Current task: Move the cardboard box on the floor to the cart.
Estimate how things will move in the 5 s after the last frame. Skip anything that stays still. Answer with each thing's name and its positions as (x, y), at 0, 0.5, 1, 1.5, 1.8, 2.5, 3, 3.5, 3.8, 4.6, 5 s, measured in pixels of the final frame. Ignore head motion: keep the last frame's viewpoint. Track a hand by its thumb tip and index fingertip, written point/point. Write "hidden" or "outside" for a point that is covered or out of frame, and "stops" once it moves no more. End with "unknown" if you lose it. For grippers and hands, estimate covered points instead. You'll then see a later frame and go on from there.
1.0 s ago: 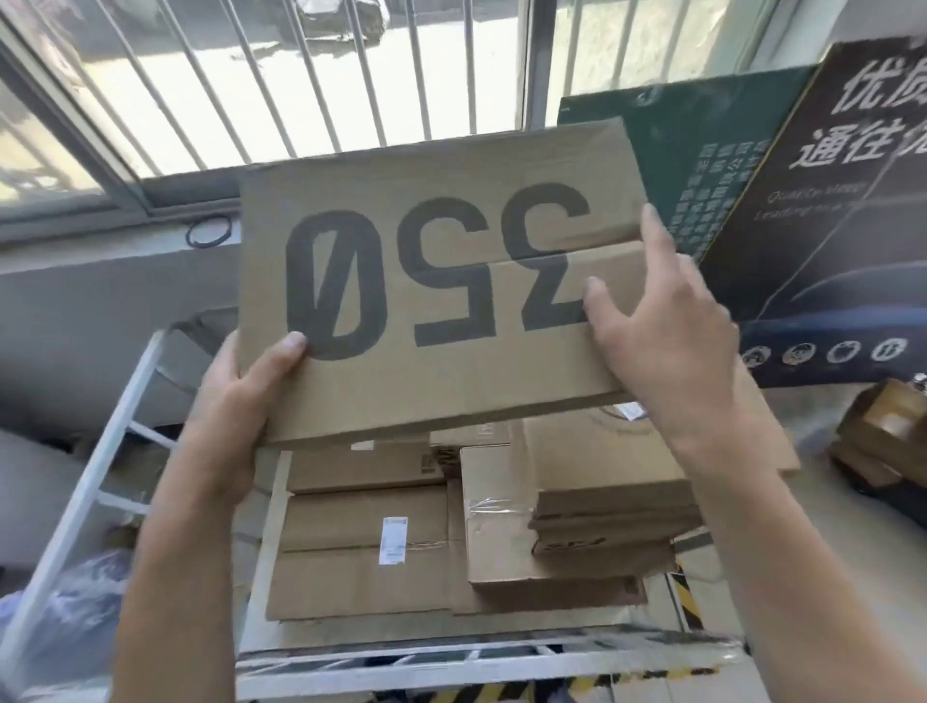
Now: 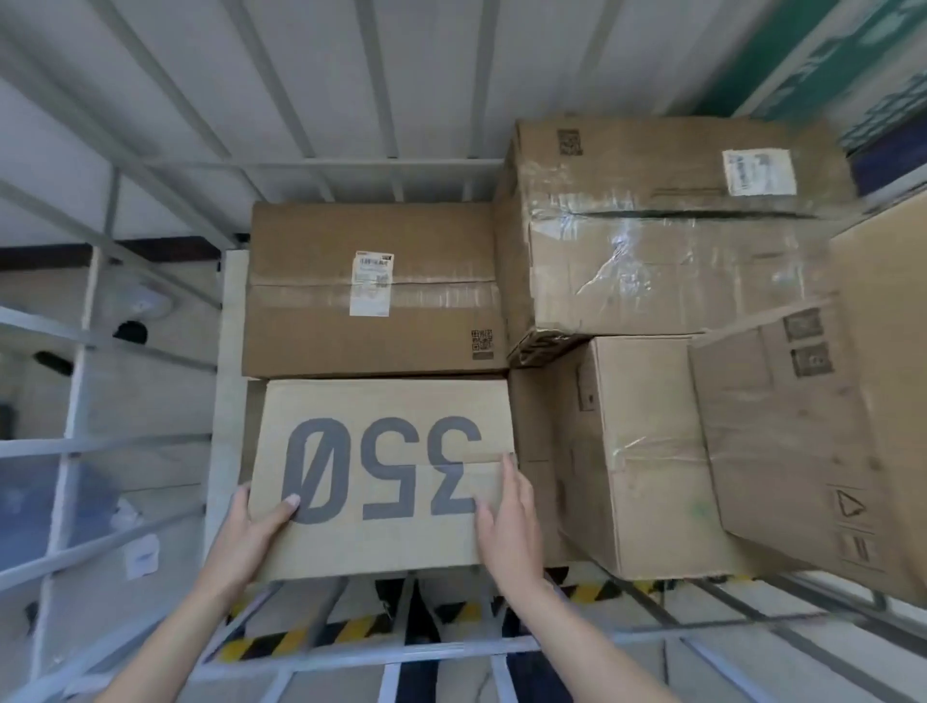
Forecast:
cardboard shoebox marked 350: (384, 473) (418, 441) stops
cardboard box with round logo: (891, 362) (891, 362) (891, 362) (891, 362) outside (402, 513) (358, 216) (423, 259) (402, 260) (401, 250) (401, 250)
cardboard box with black print and long shipping label: (782, 442) (782, 442) (782, 442) (782, 442) (782, 442) (782, 442) (782, 442) (782, 442) (782, 442) (804, 410) (685, 476)
left hand: (297, 497)/(273, 482) (356, 481)/(309, 449) (672, 558)/(645, 481) unknown
right hand: (481, 493)/(507, 452) (505, 469)/(516, 434) (662, 569)/(638, 457) unknown

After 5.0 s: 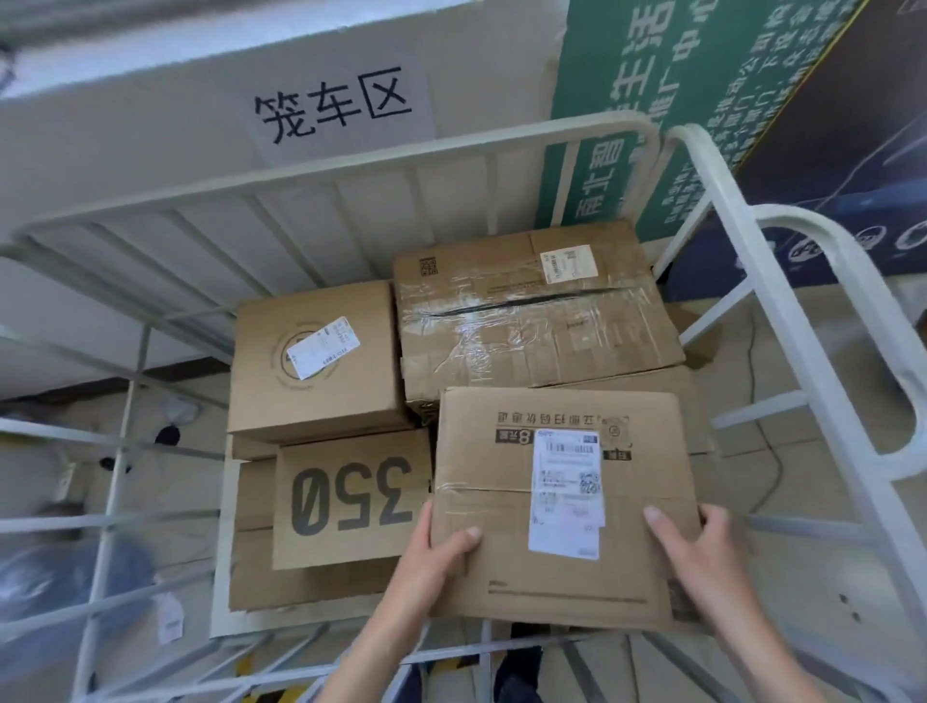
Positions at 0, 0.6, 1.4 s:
cardboard box with black print and long shipping label: (562, 503) (317, 550) (400, 501)
left hand: (483, 528)/(457, 494) (215, 586)/(216, 572) (299, 511)/(298, 499)
right hand: (643, 514)/(687, 512) (335, 535)/(379, 494) (414, 491)/(458, 463)

